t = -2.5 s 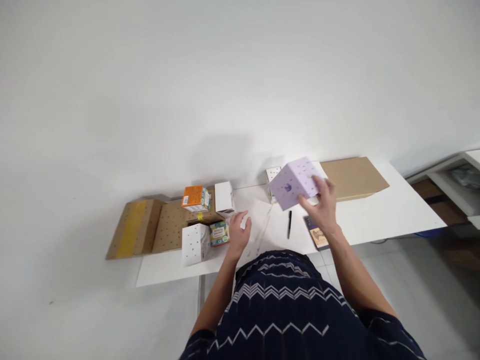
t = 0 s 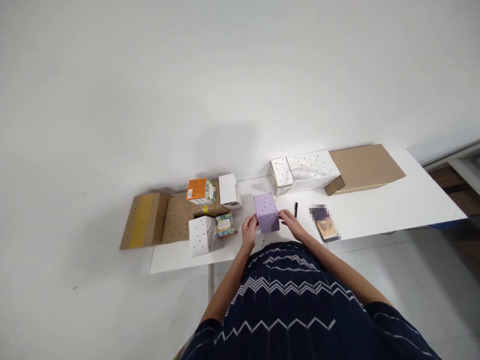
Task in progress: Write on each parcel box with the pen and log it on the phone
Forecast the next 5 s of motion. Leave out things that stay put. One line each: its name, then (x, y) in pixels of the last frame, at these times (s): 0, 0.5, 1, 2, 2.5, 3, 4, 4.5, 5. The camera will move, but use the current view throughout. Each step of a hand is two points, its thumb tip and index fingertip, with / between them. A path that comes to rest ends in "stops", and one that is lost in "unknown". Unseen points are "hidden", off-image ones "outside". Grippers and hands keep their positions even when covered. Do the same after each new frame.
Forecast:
purple dotted box: (266, 212) (268, 219) (269, 211) (271, 213) (272, 211) (276, 217) stops
black pen: (295, 211) (295, 211) (295, 211) (295, 215) (302, 207) (286, 208) (283, 207) (298, 207) (295, 212)
left hand: (256, 217)/(258, 216) (262, 214)/(257, 208) (265, 218)/(263, 215) (268, 223)/(266, 212) (277, 221)/(275, 211) (282, 225)/(279, 212) (275, 223)/(279, 212) stops
right hand: (281, 212)/(278, 216) (274, 219)/(274, 209) (279, 217)/(279, 214) (292, 215)/(297, 216) (297, 207)/(299, 209) (277, 205)/(277, 204) (274, 205)/(274, 206) (285, 202)/(284, 204) (293, 220)/(295, 220)

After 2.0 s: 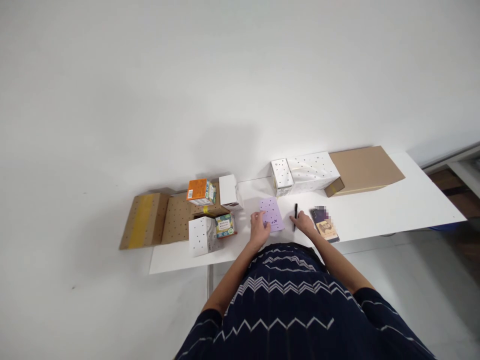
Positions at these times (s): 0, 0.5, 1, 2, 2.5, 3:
black pen: (295, 216) (302, 208) (286, 209) (283, 208) (298, 208) (294, 213)
left hand: (267, 223)/(266, 212) (277, 221)/(275, 211) (281, 226)/(279, 212) (275, 224)/(278, 213) stops
right hand: (292, 216)/(296, 217) (297, 208)/(299, 210) (277, 206)/(277, 205) (274, 205)/(273, 207) (285, 203)/(284, 205) (293, 221)/(295, 221)

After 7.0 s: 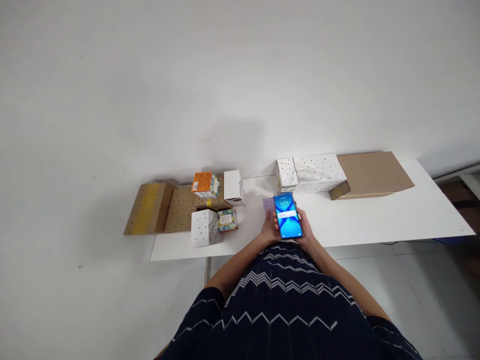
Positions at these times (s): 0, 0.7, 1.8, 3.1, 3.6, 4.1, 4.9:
purple dotted box: (270, 207) (268, 210) (251, 183) stops
smartphone: (288, 216) (321, 219) stops
small white Super Meal box: (287, 174) (287, 174) (285, 173) (275, 211) (276, 218) stops
left hand: (287, 229)/(287, 217) (277, 227)/(273, 208) (296, 189)/(286, 174) (253, 204)/(259, 201) (260, 221)/(261, 211) (256, 208)/(257, 206) (260, 217)/(256, 209)
right hand: (294, 209)/(279, 209) (316, 224)/(324, 215) (311, 213)/(315, 206) (292, 223)/(291, 203) (288, 218)/(289, 214) (292, 211)/(290, 211) (297, 220)/(298, 219)

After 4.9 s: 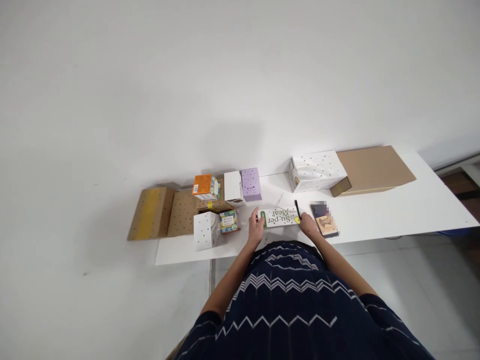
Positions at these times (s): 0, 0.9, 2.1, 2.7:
black pen: (298, 210) (304, 208) (298, 209) (307, 205)
left hand: (262, 217)/(258, 209) (288, 225)/(292, 219) stops
right hand: (299, 218)/(300, 218) (289, 209)/(288, 209) (286, 210)/(285, 210) (306, 215)/(305, 215)

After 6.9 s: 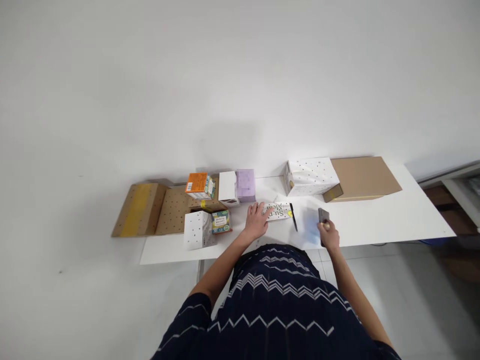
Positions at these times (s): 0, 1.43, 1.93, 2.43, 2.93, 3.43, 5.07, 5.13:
black pen: (293, 217) (293, 217) (293, 217) (326, 201) (318, 217) (315, 216) hidden (319, 210)
smartphone: (324, 223) (341, 220) stops
small white Super Meal box: (273, 211) (243, 176) stops
large white dotted Super Meal box: (310, 176) (308, 175) (289, 180) (286, 180) (283, 201) (283, 206) (286, 210) (286, 209)
left hand: (266, 221)/(272, 208) (292, 187)/(288, 177) (274, 187)/(266, 183) (275, 187)/(269, 182) (265, 207)/(263, 201) (267, 211)/(265, 203) (260, 209)/(260, 205) (262, 207)/(262, 204)
right hand: (319, 224)/(324, 220) (323, 184)/(330, 178) (294, 213)/(299, 211) (316, 205)/(316, 199) (312, 216)/(307, 211) (306, 217)/(306, 217) unknown

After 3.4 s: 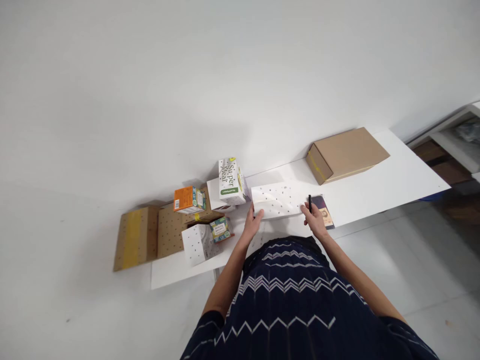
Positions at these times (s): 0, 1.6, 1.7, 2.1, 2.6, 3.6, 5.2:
black pen: (310, 205) hidden (313, 197) (318, 196) (318, 196) (318, 194) (305, 193)
left hand: (263, 210)/(259, 201) (257, 207)/(256, 203) (258, 205)/(258, 202) (264, 210)/(260, 203) (261, 219)/(260, 214) (297, 219)/(301, 207) (296, 219)/(298, 208)

